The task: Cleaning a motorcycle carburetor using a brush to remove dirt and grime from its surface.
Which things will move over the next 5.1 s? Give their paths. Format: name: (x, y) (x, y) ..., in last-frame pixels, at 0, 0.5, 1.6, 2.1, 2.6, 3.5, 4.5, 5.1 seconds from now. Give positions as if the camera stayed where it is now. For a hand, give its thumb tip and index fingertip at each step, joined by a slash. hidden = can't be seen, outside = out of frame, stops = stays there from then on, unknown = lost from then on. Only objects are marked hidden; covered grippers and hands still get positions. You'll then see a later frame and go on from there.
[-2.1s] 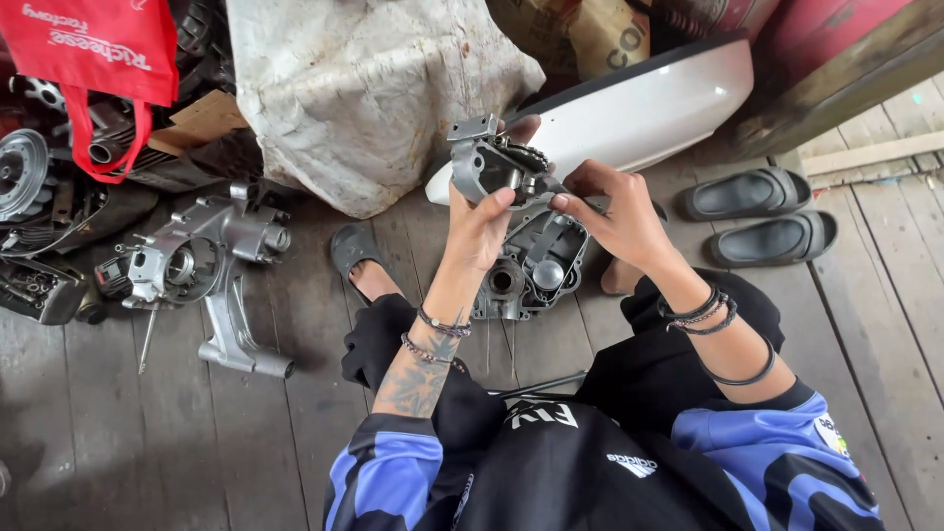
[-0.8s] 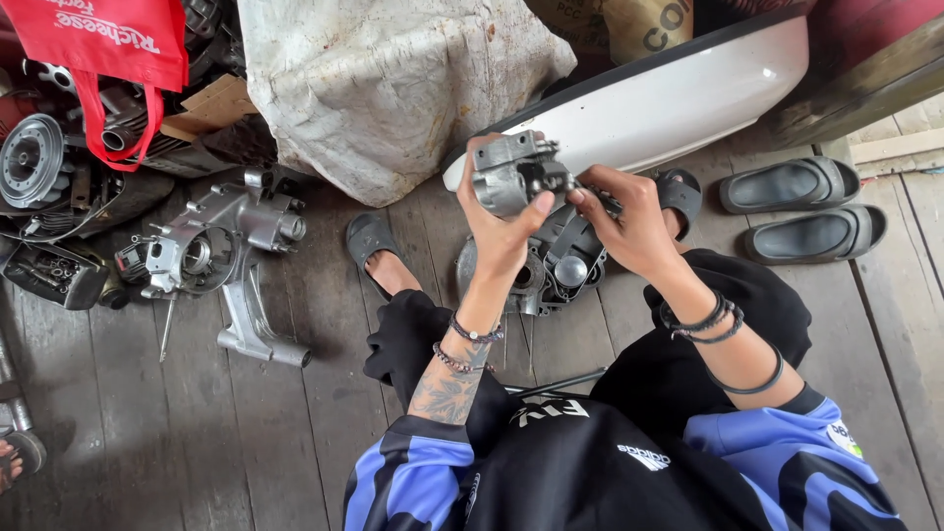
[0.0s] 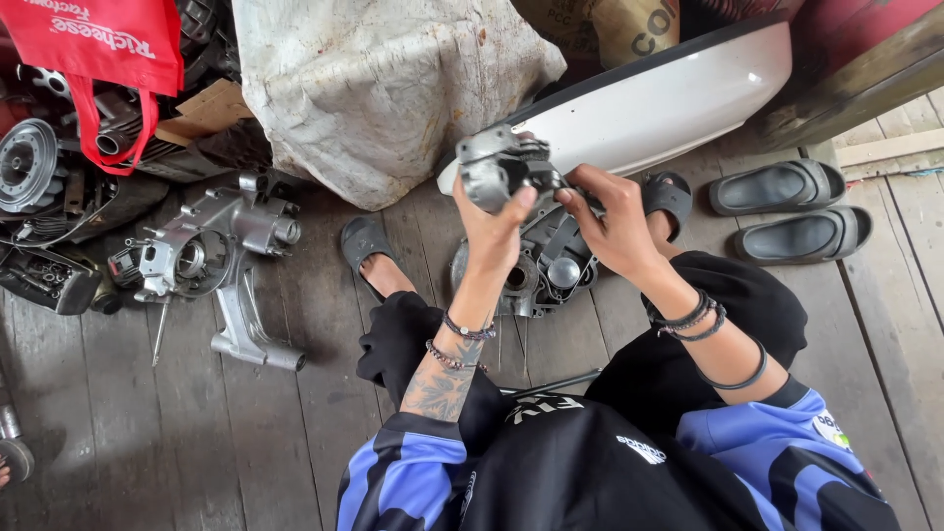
gray metal engine part (carburetor): (501, 167) (507, 176) (487, 186) (469, 182) (524, 205) (537, 202) (509, 186) (482, 149)
black cleaning brush: (578, 193) (578, 202) (552, 233) (550, 235) (573, 234) (616, 230) (619, 225) (561, 216)
left hand: (542, 190)/(506, 134) (536, 198)/(509, 143) (446, 168)/(491, 151) (422, 162)/(463, 145) (507, 180)/(526, 194) (515, 165)/(536, 187) (488, 155)/(497, 186) (459, 147)/(484, 141)
right hand: (560, 185)/(565, 201) (573, 199)/(570, 225) (553, 237)/(571, 262) (553, 236)/(575, 259) (569, 230)/(579, 252) (602, 232)/(599, 233) (647, 236)/(647, 227) (572, 237)/(596, 251)

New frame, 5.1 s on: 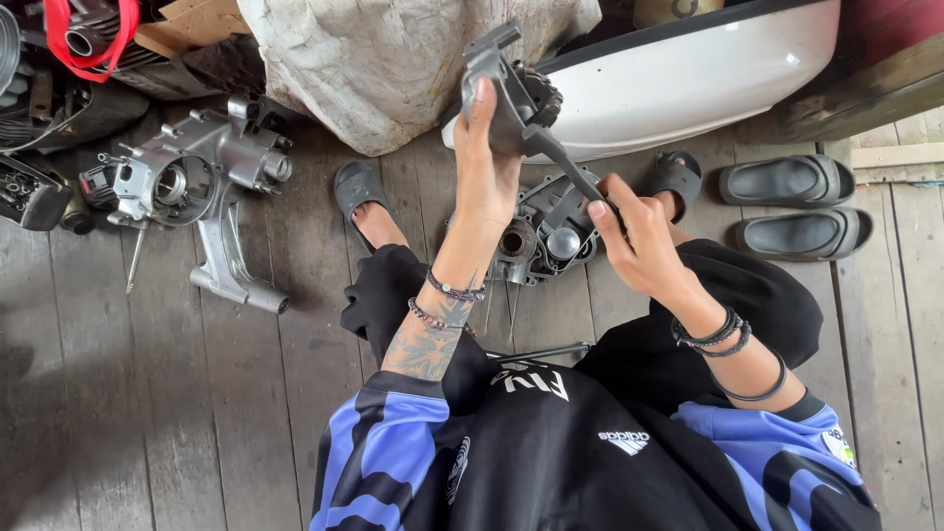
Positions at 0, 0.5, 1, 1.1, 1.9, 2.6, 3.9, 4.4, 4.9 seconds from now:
gray metal engine part (carburetor): (510, 94) (512, 98) (526, 107) (537, 111) (551, 126) (561, 134) (546, 124) (535, 120) (522, 110)
black cleaning brush: (583, 181) (581, 187) (594, 181) (592, 185) (661, 149) (736, 133) (682, 167) (674, 158) (670, 157)
left hand: (488, 88)/(513, 86) (493, 103)/(496, 96) (477, 85)/(533, 84) (484, 86)/(549, 87) (531, 94)/(530, 119) (551, 98)/(536, 117) (554, 110)/(559, 98) (551, 113)/(545, 115) (529, 112)/(492, 84)
right hand: (593, 204)/(614, 223) (591, 210)/(601, 230) (604, 204)/(604, 221) (608, 199)/(605, 225) (669, 152)/(678, 139) (736, 148)/(754, 133) (677, 179)/(690, 182) (669, 160)/(702, 180) (668, 162)/(696, 181)

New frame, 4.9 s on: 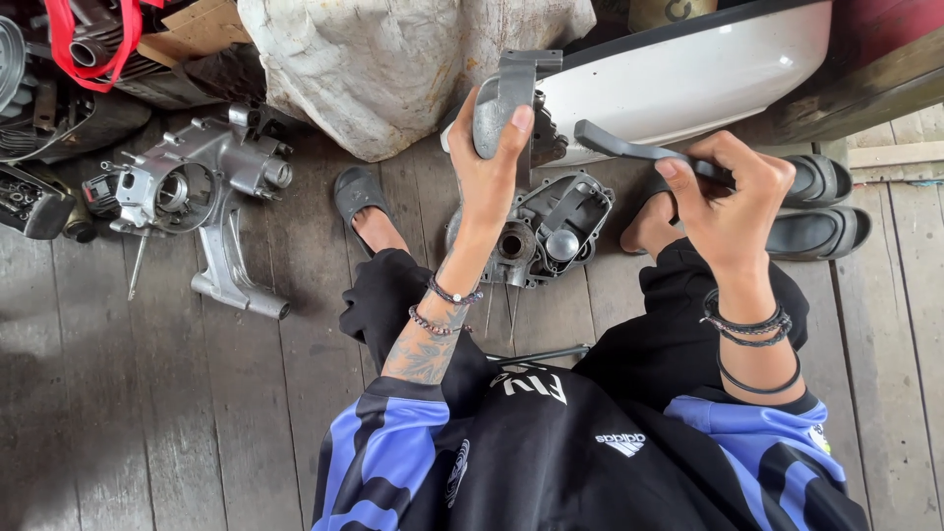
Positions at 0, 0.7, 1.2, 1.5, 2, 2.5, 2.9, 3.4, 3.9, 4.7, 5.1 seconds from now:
gray metal engine part (carburetor): (516, 111) (512, 109) (518, 108) (489, 97) stops
black cleaning brush: (664, 155) (659, 156) (642, 157) (577, 175) (598, 175) (575, 177) (583, 162) (570, 179) (570, 177) (593, 159) (579, 176)
left hand: (523, 112)/(486, 85) (519, 110)/(486, 82) (529, 110)/(494, 82) (488, 97)/(479, 78) (500, 109)/(481, 88) (504, 114)/(482, 98) (502, 110)/(478, 89) (493, 111)/(470, 79) (498, 109)/(445, 78) (489, 106)/(455, 71) (501, 108)/(479, 86)
right hand: (661, 160)/(690, 178) (653, 156)/(685, 184) (645, 167)/(660, 173) (582, 194)/(608, 206) (598, 193)/(607, 214) (575, 195)/(594, 214) (589, 177)/(602, 200) (570, 198)/(586, 216) (574, 198)/(595, 214) (597, 170)/(611, 196) (582, 191)/(604, 211)

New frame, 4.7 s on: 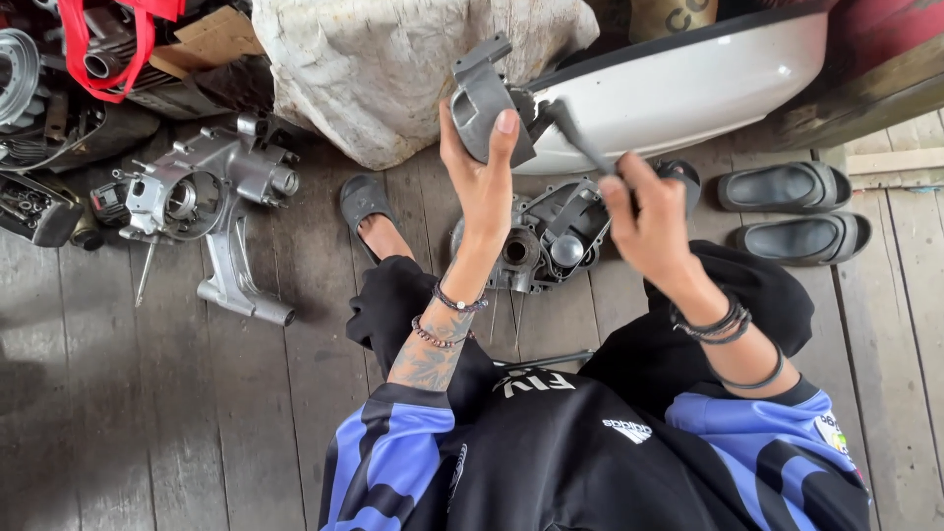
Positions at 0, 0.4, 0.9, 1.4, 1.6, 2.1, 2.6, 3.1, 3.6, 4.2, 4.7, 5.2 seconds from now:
gray metal engine part (carburetor): (490, 103) (498, 103) (527, 150) (535, 163) (529, 166) (518, 128) (579, 174) (573, 168) (568, 162) stops
black cleaning brush: (602, 165) (589, 181) (611, 194) (627, 183) (642, 160) (666, 180) (590, 187) (581, 186) (572, 182) (566, 215) (578, 261) (598, 281)
left hand: (504, 112)/(469, 79) (517, 114)/(494, 93) (574, 165)/(516, 113) (579, 177)/(523, 126) (571, 182)/(515, 131) (488, 101)/(489, 109) (564, 116)/(588, 153) (552, 113)/(579, 145) (551, 121)/(587, 134) (551, 111)/(593, 126) (547, 113)/(581, 129) (547, 108)/(588, 133)
right hand: (606, 175)/(620, 201) (592, 196)/(613, 215) (611, 204)/(617, 218) (629, 194)/(652, 210) (646, 172)/(662, 187) (620, 209)/(660, 182) (576, 228)/(596, 164) (570, 217)/(589, 163) (565, 213)/(581, 169) (558, 211)/(576, 170) (563, 211)/(582, 192) (574, 214)/(581, 204)

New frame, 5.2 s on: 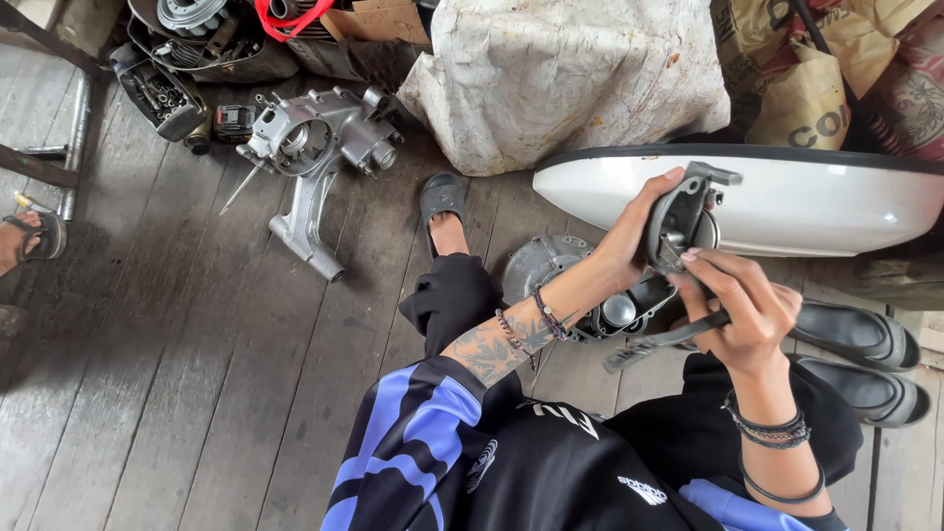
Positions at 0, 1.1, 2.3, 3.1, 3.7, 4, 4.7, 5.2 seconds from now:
gray metal engine part (carburetor): (686, 218) (693, 232) (682, 225) (703, 239) (708, 252) (698, 238) (648, 206) (651, 226)
black cleaning brush: (679, 335) (680, 328) (668, 319) (697, 312) (714, 292) (691, 293) (631, 318) (653, 324)
left hand: (680, 168)/(708, 202) (694, 183)/(724, 216) (676, 173)/(713, 202) (707, 190)/(722, 230) (723, 204)/(736, 239) (699, 194)/(710, 224) (615, 175)/(669, 178) (604, 200)/(663, 210)
right hand: (676, 267)/(687, 260) (688, 268)/(690, 262) (677, 271)/(690, 272) (707, 261)/(699, 248) (724, 261)/(704, 250) (704, 251)/(696, 243) (644, 277)/(661, 237) (654, 277)/(652, 264)

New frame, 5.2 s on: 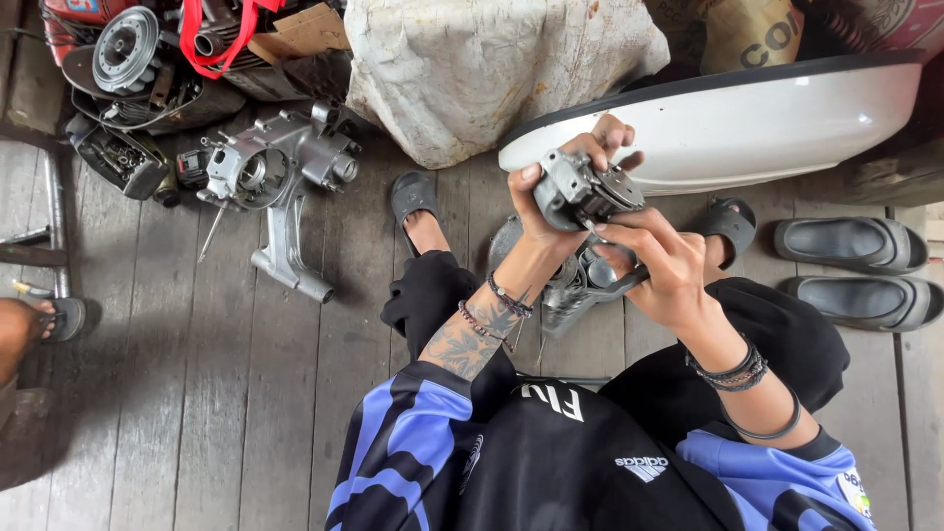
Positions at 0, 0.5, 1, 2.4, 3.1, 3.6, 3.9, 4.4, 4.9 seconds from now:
gray metal engine part (carburetor): (584, 192) (628, 210) (639, 192) (645, 229) (646, 225) (652, 238) (654, 234) (640, 228) (625, 204)
black cleaning brush: (605, 291) (615, 329) (668, 278) (740, 162) (707, 158) (694, 151) (693, 156) (691, 162) (707, 165)
left hand: (532, 176)/(595, 172) (623, 247)/(682, 122) (649, 248)/(674, 124) (674, 262)/(698, 174) (672, 289)/(670, 138) (669, 299)/(703, 183) (645, 295)/(690, 174) (680, 290)/(674, 190) (665, 245)/(657, 176)
right hand: (597, 243)/(592, 230) (655, 258)/(618, 245) (669, 216)/(675, 203) (692, 183)/(660, 164) (678, 225)/(640, 222) (699, 182)/(642, 170) (688, 209)/(636, 192) (666, 229)/(641, 221) (677, 233)/(637, 200)

